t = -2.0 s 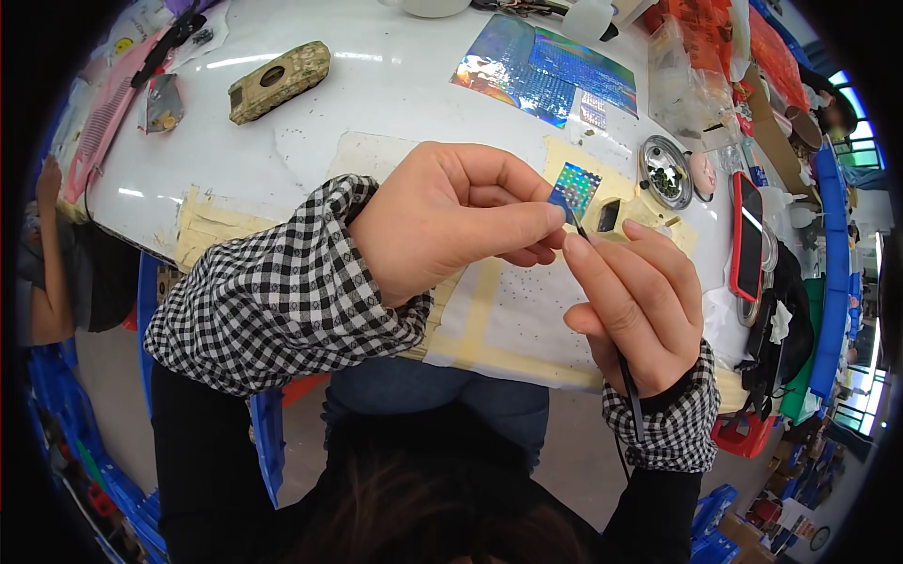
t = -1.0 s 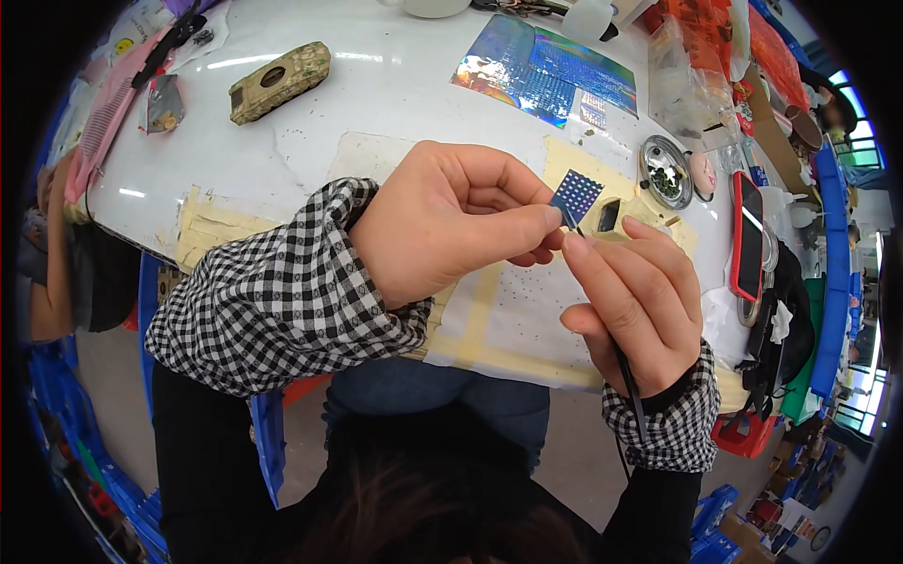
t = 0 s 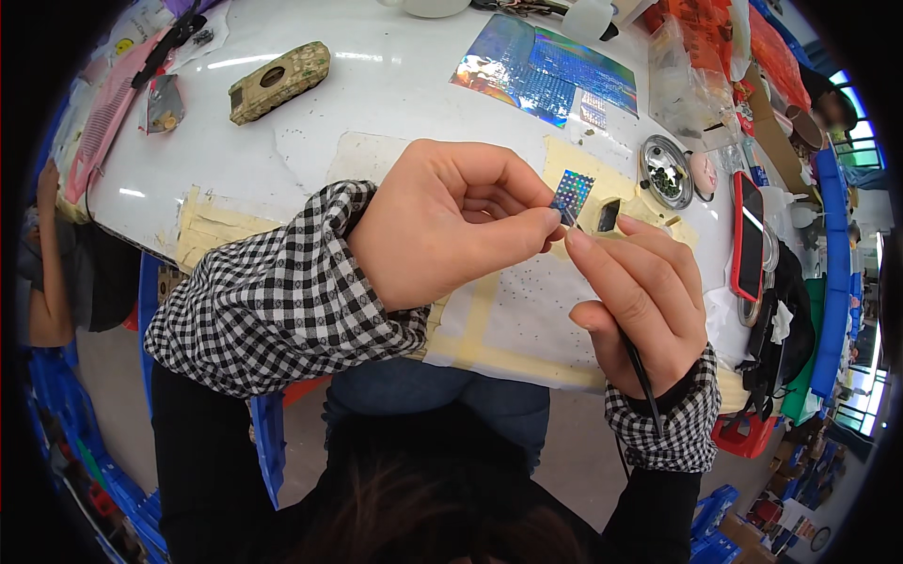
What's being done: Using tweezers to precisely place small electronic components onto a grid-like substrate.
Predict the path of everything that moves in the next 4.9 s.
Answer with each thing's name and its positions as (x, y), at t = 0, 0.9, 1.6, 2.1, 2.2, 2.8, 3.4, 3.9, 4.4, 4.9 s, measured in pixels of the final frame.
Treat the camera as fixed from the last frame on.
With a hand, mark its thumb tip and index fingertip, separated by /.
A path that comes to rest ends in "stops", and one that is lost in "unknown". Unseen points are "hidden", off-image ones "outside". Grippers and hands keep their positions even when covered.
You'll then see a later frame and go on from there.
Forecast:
small blue holographic dotted sheet: (571, 197) (571, 201) (571, 200) (589, 252) (589, 252) (573, 202) stops
black tweezers: (621, 331) (623, 330) (625, 331) (670, 302) (669, 302) (660, 285) (615, 318) (619, 319) (621, 320) (613, 323)
left hand: (548, 227)/(548, 222) (547, 213)/(550, 222) (548, 206)/(551, 220) (561, 258)/(561, 259) (565, 256)/(563, 254) (554, 206)/(553, 218) (548, 199)/(553, 214) stops
right hand: (561, 308)/(577, 237) (564, 309)/(577, 239) (567, 315)/(582, 242) (605, 264)/(639, 260) (607, 264)/(640, 257) (590, 294)/(656, 205) (560, 302)/(588, 257) (576, 279)/(597, 243) (583, 270)/(597, 241) (579, 270)/(595, 247)

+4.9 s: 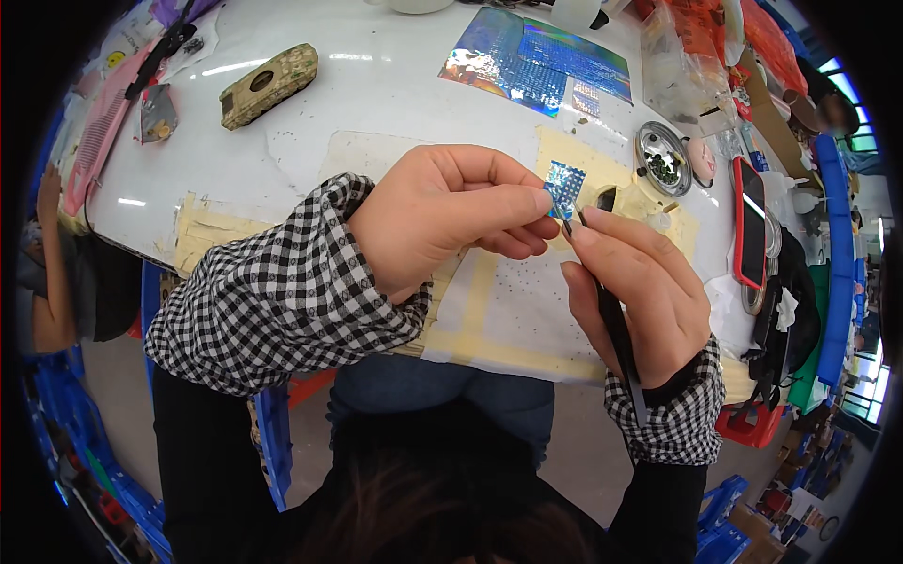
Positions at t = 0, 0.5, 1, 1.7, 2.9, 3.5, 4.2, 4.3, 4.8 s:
small blue holographic dotted sheet: (563, 190) (566, 193) (568, 194) (544, 151) (559, 179) (565, 197) stops
black tweezers: (611, 313) (590, 326) (586, 331) (588, 365) (664, 313) (636, 304) stops
left hand: (538, 194)/(546, 206) (537, 190)/(547, 208) (539, 192)/(549, 210) (524, 156)/(532, 164) (532, 183)/(541, 194) (541, 201)/(550, 212) (544, 206)/(549, 213) (544, 206)/(549, 213) (546, 213)/(549, 218)
right hand: (574, 260)/(589, 234) (558, 267)/(579, 242) (550, 277)/(572, 249) (550, 328)/(563, 294) (595, 290)/(624, 235) (577, 277)/(595, 227) (585, 264)/(598, 230) stops

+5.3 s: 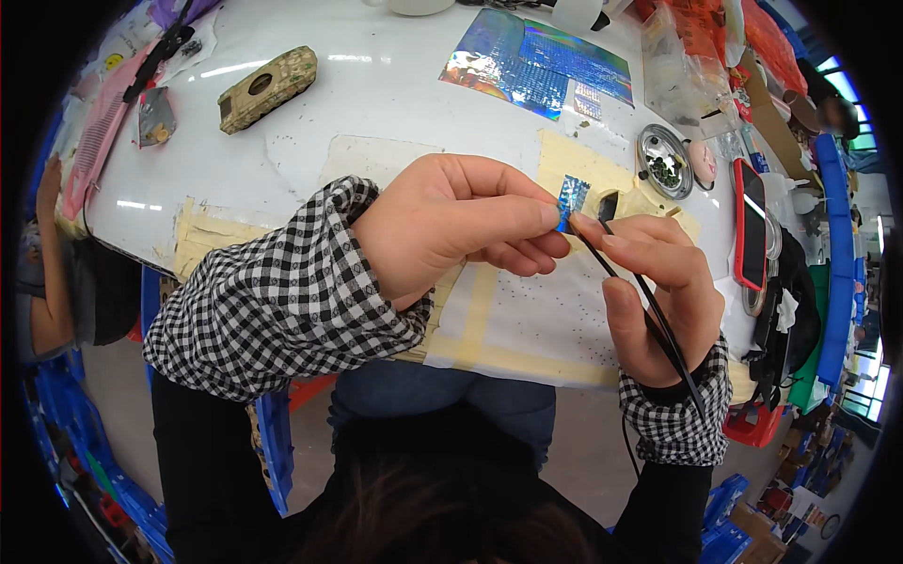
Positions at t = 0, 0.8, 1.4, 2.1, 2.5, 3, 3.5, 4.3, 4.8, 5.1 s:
small blue holographic dotted sheet: (570, 202) (571, 199) (574, 201) (570, 193) (564, 176) (555, 155) (564, 185) (576, 233) (568, 223) (558, 204)
black tweezers: (653, 313) (620, 321) (597, 332) (598, 337) (581, 383) (563, 389) (661, 355) (685, 284) (674, 284) (643, 283)
right hand: (591, 280)/(610, 243) (573, 278)/(590, 245) (567, 282)/(577, 245) (566, 292)/(576, 255) (550, 353)/(560, 320) (536, 355)/(535, 332) (605, 343)/(622, 295) (604, 229)/(640, 231) (615, 244)/(631, 221) (590, 281)/(633, 188)

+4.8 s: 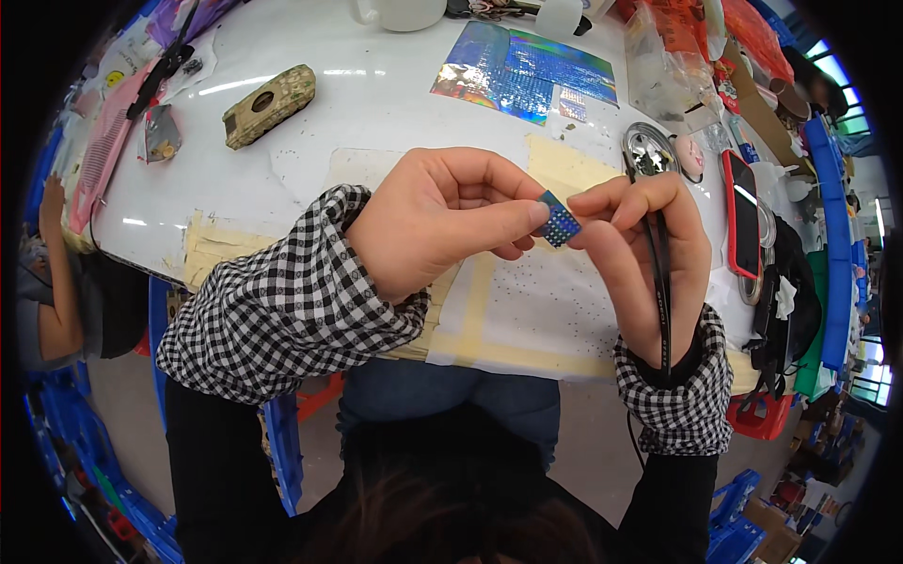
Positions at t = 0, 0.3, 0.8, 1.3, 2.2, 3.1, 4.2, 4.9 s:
small blue holographic dotted sheet: (556, 220) (546, 203) (541, 211) (539, 212) (537, 218) hidden (534, 192) (539, 192)
black tweezers: (660, 271) (629, 271) (617, 293) (607, 291) (596, 299) (587, 318) (593, 352) (611, 348)
left hand: (541, 210)/(541, 209) (531, 195)/(533, 196) stops
right hand: (600, 236)/(616, 214) (578, 272)/(615, 183) (550, 293)/(582, 245) (556, 274)/(579, 246) (550, 271)/(572, 252) (558, 259)/(551, 224) (554, 327)/(557, 304) (579, 318)/(583, 307)

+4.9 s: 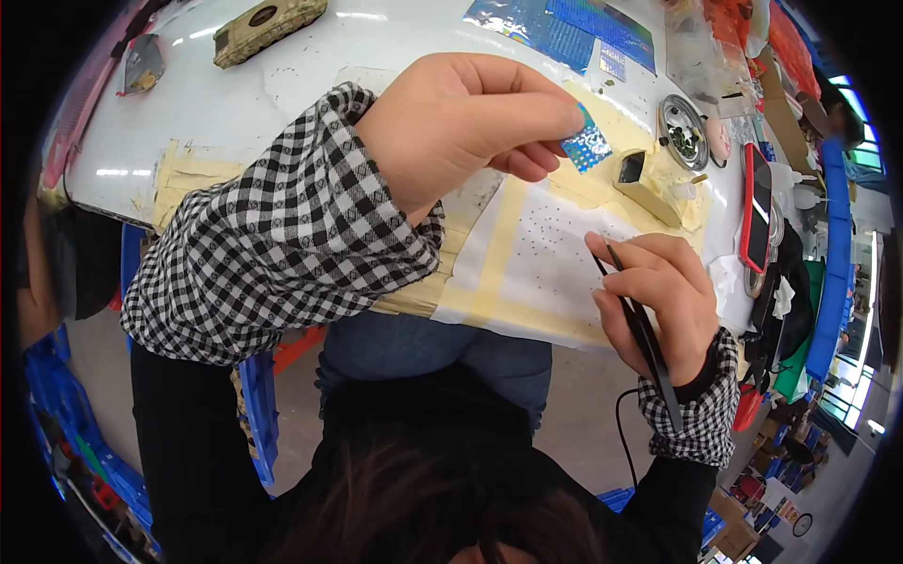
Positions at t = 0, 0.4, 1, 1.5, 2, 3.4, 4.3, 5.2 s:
small blue holographic dotted sheet: (584, 140) (584, 165) (591, 168) (593, 171) (595, 174) (596, 181) (593, 173) (588, 136)
black tweezers: (636, 321) (688, 281) (686, 273) (684, 275) (678, 274) (651, 282) (633, 292) (626, 327)
left hand: (581, 114)/(576, 125) (584, 145)/(578, 153) (580, 147)/(581, 156) (590, 158)/(583, 168) (596, 160)/(587, 169) (583, 152)/(586, 169) (586, 148)/(586, 165) (576, 113)/(577, 130)
right hand: (602, 284)/(615, 274) (618, 228)/(655, 201) (614, 232)/(647, 199) (613, 242)/(644, 209) (610, 228)/(640, 199) (601, 226)/(635, 196) (598, 235)/(605, 193) (580, 301)/(587, 276)

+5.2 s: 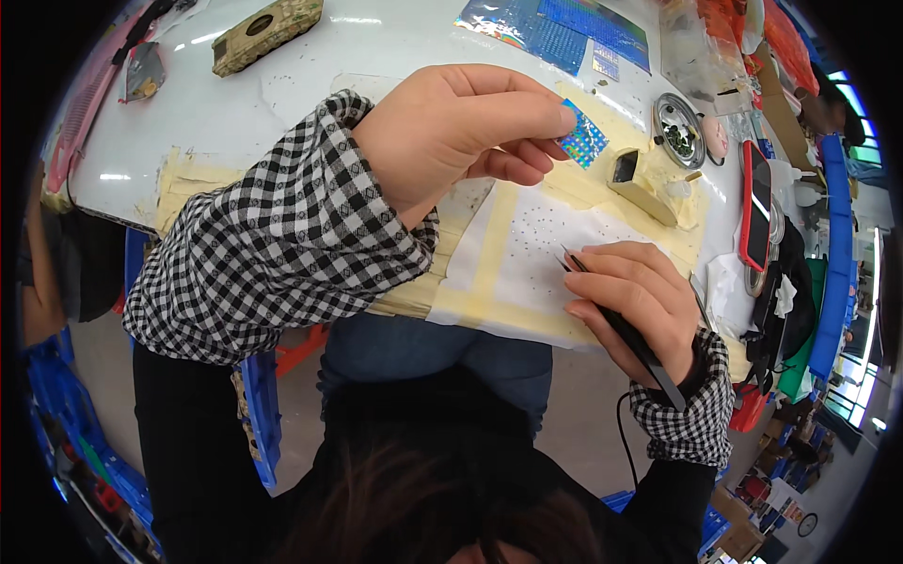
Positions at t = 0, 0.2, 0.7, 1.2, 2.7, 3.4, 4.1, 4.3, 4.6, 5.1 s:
small blue holographic dotted sheet: (580, 135) (580, 133) (587, 138) (584, 168) (571, 181) (572, 178) (574, 176) (572, 170) (556, 122) (556, 114)
black tweezers: (622, 327) (619, 321) (648, 326) (676, 260) (631, 285) (619, 285) (621, 284) (624, 280) (613, 290) (582, 286)
left hand: (567, 112)/(569, 130) (568, 109)/(571, 125) (575, 125)/(576, 136) (577, 152)/(571, 156) (568, 141)/(569, 163) (572, 145)/(571, 161) (573, 144)/(572, 161) (569, 135)/(565, 148) (550, 96)/(548, 107) (546, 90)/(545, 98)
right hand: (577, 301)/(582, 276) (580, 294)/(582, 277) (610, 297)/(616, 277) (618, 218)/(634, 167) (588, 226)/(611, 185) (580, 239)/(594, 189) (584, 238)/(601, 193) (585, 242)/(600, 196) (565, 261)/(571, 218) (555, 251)/(554, 235)

